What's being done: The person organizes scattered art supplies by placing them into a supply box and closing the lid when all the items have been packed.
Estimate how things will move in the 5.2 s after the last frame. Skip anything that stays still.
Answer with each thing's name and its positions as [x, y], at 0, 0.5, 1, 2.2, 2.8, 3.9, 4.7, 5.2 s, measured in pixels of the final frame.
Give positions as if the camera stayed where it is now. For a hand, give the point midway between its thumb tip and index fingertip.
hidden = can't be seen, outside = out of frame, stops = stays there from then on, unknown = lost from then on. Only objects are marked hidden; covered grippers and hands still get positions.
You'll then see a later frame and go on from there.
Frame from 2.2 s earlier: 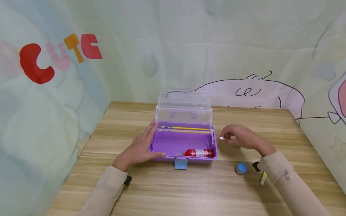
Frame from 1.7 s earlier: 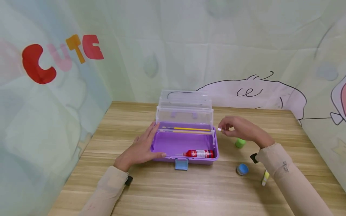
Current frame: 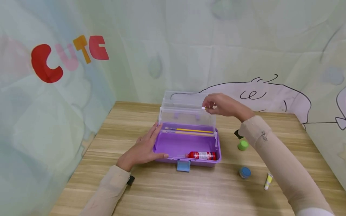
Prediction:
orange paint tube with white cap: [206, 109] [197, 107] [199, 107] [203, 109] stops
right hand: [199, 110] [190, 107] [192, 109] [196, 111] [197, 111] [197, 110] [205, 109] [216, 114]

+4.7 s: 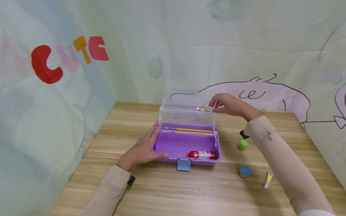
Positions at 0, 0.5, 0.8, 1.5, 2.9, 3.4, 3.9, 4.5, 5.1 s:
yellow paint tube with white cap: [268, 181] [268, 181] [268, 181] [268, 181] [268, 181] [268, 181] [264, 179] [262, 175] [264, 161]
right hand: [205, 109] [215, 114] [222, 119] [241, 137] [254, 177] [255, 183] [253, 180] [251, 176] [254, 162]

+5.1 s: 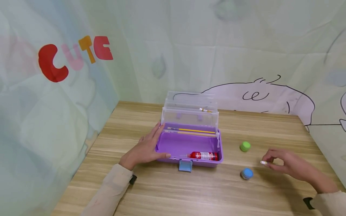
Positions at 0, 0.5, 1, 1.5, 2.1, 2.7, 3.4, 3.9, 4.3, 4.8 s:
yellow paint tube with white cap: [267, 163] [265, 149] [258, 134] [248, 122] [234, 113] [223, 107] [214, 105] [207, 104] [205, 104] [205, 106]
right hand: [257, 164] [255, 150] [248, 135] [238, 124] [225, 114] [214, 108] [205, 106] [199, 105] [196, 105] [196, 107]

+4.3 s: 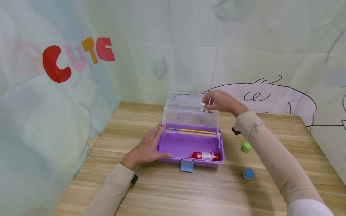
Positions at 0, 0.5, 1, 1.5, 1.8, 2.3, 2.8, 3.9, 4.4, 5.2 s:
right hand: [197, 106] [197, 108] [197, 109] [199, 108] [201, 106] [208, 105] [217, 109] [229, 134] [231, 152] [236, 171]

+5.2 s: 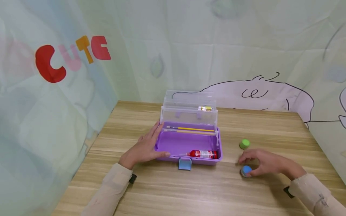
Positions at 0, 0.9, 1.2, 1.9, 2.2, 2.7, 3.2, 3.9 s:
small paint pot with blue lid: [246, 171] [246, 165] [245, 149] [238, 125] [234, 119] [227, 112] [220, 107] [215, 100]
right hand: [234, 169] [235, 165] [235, 150] [229, 127] [225, 121] [218, 114] [211, 109] [207, 102]

